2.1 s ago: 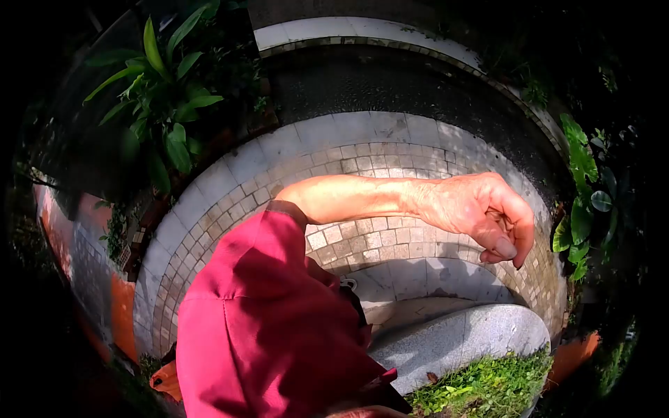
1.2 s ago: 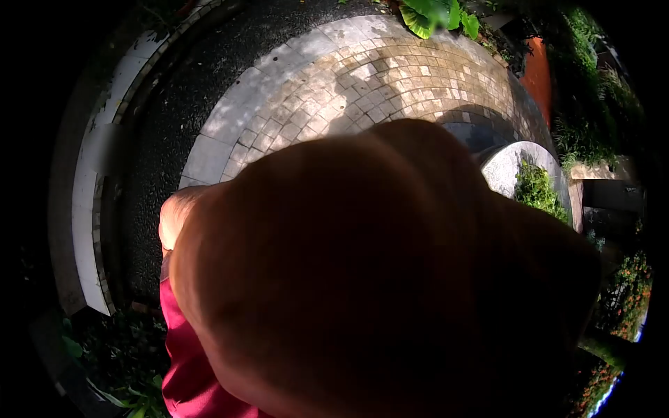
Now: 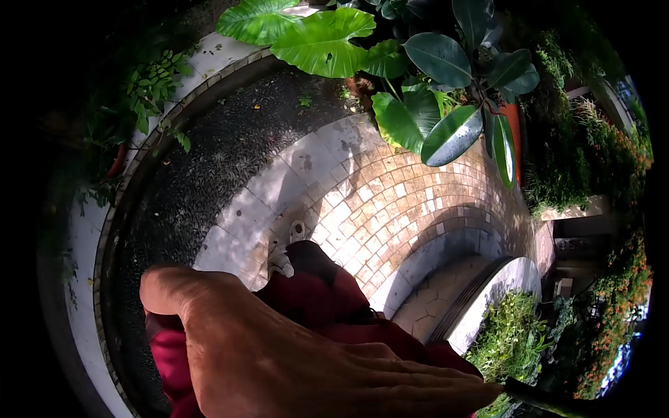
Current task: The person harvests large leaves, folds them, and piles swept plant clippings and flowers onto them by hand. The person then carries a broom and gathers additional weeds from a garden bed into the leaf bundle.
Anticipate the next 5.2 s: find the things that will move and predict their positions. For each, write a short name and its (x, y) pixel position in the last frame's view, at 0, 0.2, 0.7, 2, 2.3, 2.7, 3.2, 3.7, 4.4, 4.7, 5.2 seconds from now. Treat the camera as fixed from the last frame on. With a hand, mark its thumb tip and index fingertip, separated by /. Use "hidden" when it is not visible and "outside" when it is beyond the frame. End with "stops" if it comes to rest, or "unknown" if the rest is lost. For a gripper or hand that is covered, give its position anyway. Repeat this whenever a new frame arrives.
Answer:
large green elephant ear leaf: (324, 44) (324, 44) (324, 44) (321, 46) (320, 47) (296, 63) (292, 70) (328, 43) (329, 39) (326, 40) (334, 42)
yellowing elephant ear leaf: (388, 134) (388, 134) (388, 134) (388, 134) (388, 134) (380, 138) (369, 145) (356, 128) (348, 101) (355, 97) (343, 84)
left hand: outside/(477, 366) (401, 190)/(465, 178) outside (285, 50)/(282, 50) (285, 48)/(279, 49) (269, 54)/(265, 52) (266, 60)/(261, 56) (291, 44)/(289, 42) (294, 42)/(293, 40) (293, 43)/(291, 43) (296, 41)/(298, 40)
right hand: (371, 279)/(371, 278) (364, 261)/(363, 260) (359, 170)/(359, 173) (346, 113)/(344, 113) (354, 114)/(353, 115) (386, 117)/(386, 119) (375, 125)/(375, 126) (361, 106)/(363, 108) (373, 100)/(372, 102) (372, 99)/(370, 100) (360, 69)/(359, 70)

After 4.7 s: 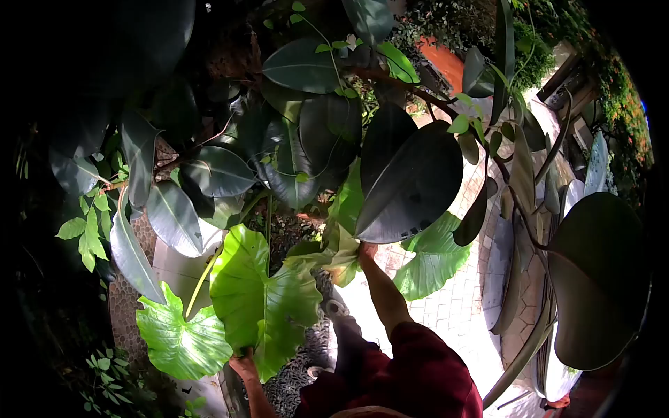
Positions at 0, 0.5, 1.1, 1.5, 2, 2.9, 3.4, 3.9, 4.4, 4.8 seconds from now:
large green elephant ear leaf: (261, 298) (278, 300) (298, 312) (307, 309) (327, 261) (293, 351) outside outside outside outside
yellowing elephant ear leaf: (340, 259) (341, 323) (330, 296) (350, 312) (330, 235) (316, 402) outside outside outside hidden
left hand: (248, 347)/(244, 346) (247, 345)/(247, 341) (293, 351)/(291, 343) (290, 350)/(288, 342) (268, 382)/(257, 375) outside/(239, 400) outside outside outside outside
right hand: (360, 246)/(359, 249) (334, 276)/(334, 278) (305, 264)/(305, 261) (300, 269)/(299, 264) (342, 200)/(348, 203) (345, 336)/(347, 333) outside outside unknown

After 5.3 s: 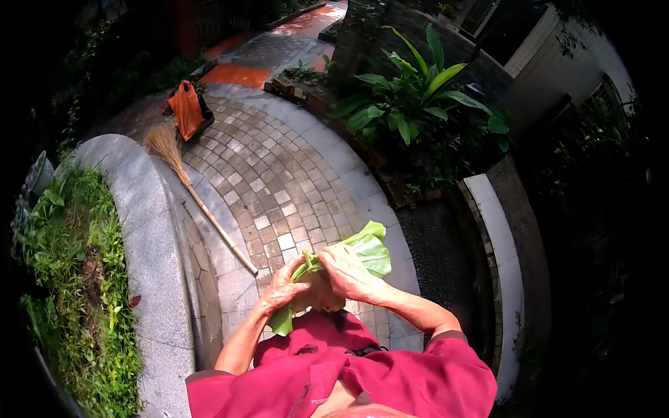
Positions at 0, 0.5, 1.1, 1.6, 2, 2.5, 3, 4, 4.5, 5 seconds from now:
large green elephant ear leaf: (364, 253) (321, 101) (281, 39) (269, 25) (245, 18) (224, 22) (214, 26) (219, 62) (225, 73) (219, 73)
yellowing elephant ear leaf: (308, 296) (282, 144) (254, 70) (246, 43) (232, 36) (226, 33) (214, 37) (213, 71) (212, 80) (213, 83)
left hand: (309, 286)/(309, 258) (284, 137)/(284, 128) (260, 58)/(265, 62) (248, 40)/(251, 41) (233, 33)/(237, 33) (236, 29)/(234, 24) (221, 31)/(220, 28) (208, 73)/(209, 75) (206, 81)/(207, 82) (209, 83)/(210, 83)
right hand: (331, 275)/(322, 257) (296, 127)/(293, 117) (271, 63)/(269, 61) (258, 39)/(254, 39) (242, 31)/(238, 31) (239, 27)/(240, 27) (227, 31)/(227, 31) (230, 57)/(228, 59) (229, 69)/(229, 72) (220, 80)/(221, 79)

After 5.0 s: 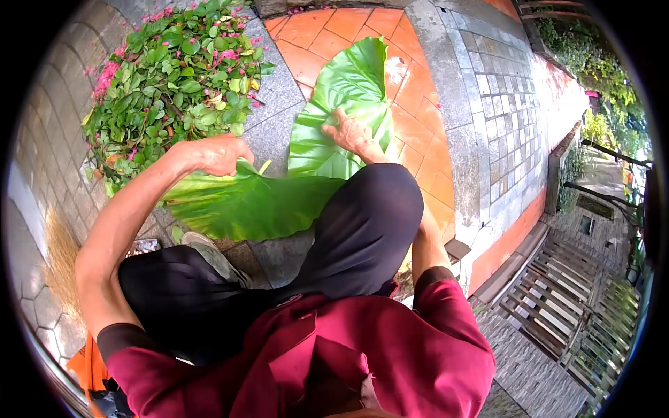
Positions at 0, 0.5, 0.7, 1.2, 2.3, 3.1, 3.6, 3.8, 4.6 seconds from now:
large green elephant ear leaf: (345, 110) (401, 104) (391, 100) (348, 115) (322, 81) stops
yellowing elephant ear leaf: (251, 202) (264, 190) (262, 190) (255, 194) (360, 140) (362, 149) (359, 141) (351, 139) (354, 137)
left hand: (234, 176)/(250, 164) (243, 164)/(254, 156) (243, 162)/(255, 153) (240, 162)/(253, 152) (347, 106)/(353, 99) (366, 115)/(377, 107) (336, 143)/(350, 132) (308, 129)/(312, 126) unknown
right hand: (323, 127)/(337, 114) (404, 149)/(402, 143) (388, 149)/(389, 138) (363, 133)/(367, 118) (420, 106)/(416, 98) (383, 124)/(383, 99) (373, 128)/(377, 104) (359, 130)/(357, 114) (359, 133)/(356, 113)

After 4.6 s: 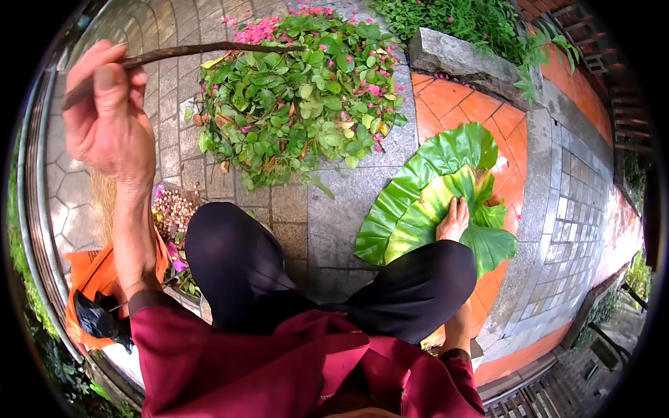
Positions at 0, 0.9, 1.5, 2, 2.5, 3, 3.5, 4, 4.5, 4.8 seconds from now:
yellowing elephant ear leaf: (444, 217) (492, 250) stops
thin brown stick: (183, 51) (377, 150) hidden hidden hidden hidden hidden hidden hidden hidden
bunch of leafy clippings and pink flowers: (295, 104) (295, 104) (299, 104) (293, 114) (253, 97) (311, 104) (462, 217) (443, 216) (441, 208) (441, 208)
left hand: (129, 64)/(134, 43) (196, 109)/(196, 102) (223, 97)/(218, 108) (268, 98)/(259, 89) (222, 113)/(220, 82) (295, 109)/(307, 79) (466, 225)/(478, 212) (447, 212)/(460, 208) (424, 187)/(439, 166) (231, 157)/(242, 125)
right hand: (449, 215)/(455, 197) (406, 147)/(395, 147) (352, 48)/(385, 53) (271, 87)/(288, 69) (242, 102)/(249, 64) (345, 131)/(380, 63) (463, 237)/(476, 222) (440, 229)/(445, 227) (468, 252)/(480, 249) (473, 174)/(479, 155)

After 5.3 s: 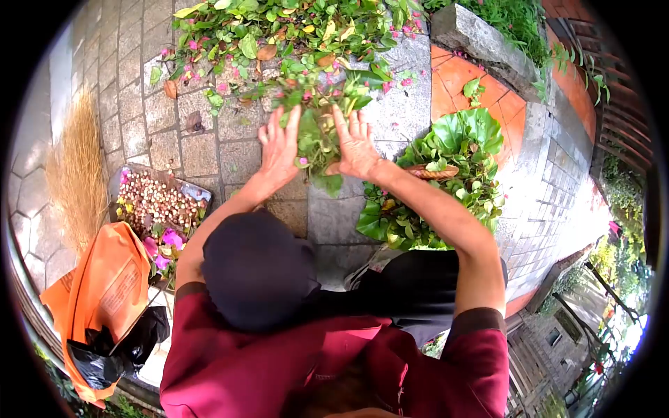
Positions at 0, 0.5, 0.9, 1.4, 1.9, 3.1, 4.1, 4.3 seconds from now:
bunch of leafy clippings and pink flowers: (308, 68) (325, 22) (305, 29) (334, 34) (345, 82) (345, 96) (322, 87) (320, 84)
left hand: (300, 151)/(293, 104) (319, 34)/(350, 8) (188, 18)/(170, 29) outside (322, 71)/(341, 48) (298, 95)/(327, 69) (327, 82)/(304, 47) (322, 85)/(301, 46)
right hand: (331, 165)/(341, 104) (356, 66)/(409, 39) (358, 52)/(393, 28) (356, 53)/(388, 29) (361, 92)/(369, 69) outside (328, 60)/(341, 55) (323, 61)/(335, 42)

